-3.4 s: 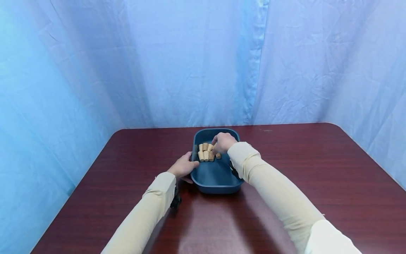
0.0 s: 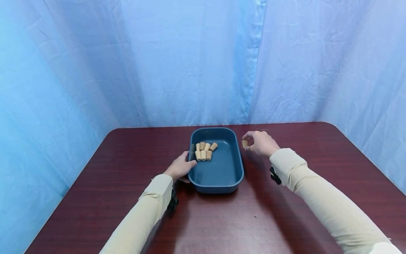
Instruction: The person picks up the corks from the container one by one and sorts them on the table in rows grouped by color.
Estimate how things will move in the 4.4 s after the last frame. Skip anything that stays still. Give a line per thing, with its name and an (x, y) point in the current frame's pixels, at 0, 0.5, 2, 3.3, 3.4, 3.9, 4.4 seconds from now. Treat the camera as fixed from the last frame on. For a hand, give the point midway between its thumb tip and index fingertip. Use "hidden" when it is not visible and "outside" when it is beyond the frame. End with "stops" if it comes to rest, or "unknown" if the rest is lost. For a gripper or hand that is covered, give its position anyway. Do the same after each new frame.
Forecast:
right hand: (247, 144) (248, 149) (245, 138) (216, 136) (214, 136) (210, 145) (210, 150)

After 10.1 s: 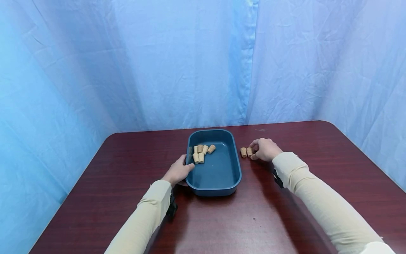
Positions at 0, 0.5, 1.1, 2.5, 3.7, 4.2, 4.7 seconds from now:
right hand: (254, 152) (258, 152) (258, 153) (237, 135) (207, 142) (201, 148) (201, 153)

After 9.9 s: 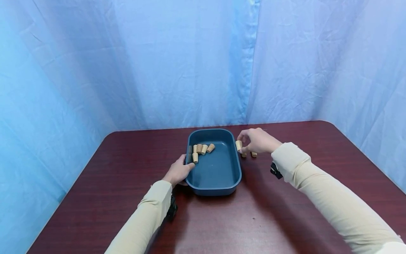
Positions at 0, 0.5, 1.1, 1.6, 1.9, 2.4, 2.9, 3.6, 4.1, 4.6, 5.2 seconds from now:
pale beige cork: (239, 145) (243, 153) (245, 160) (247, 163) stops
right hand: (242, 146) (247, 155) (248, 162) (249, 164) (249, 164) (250, 165) (248, 163) (246, 151) (243, 143) (236, 142) unknown

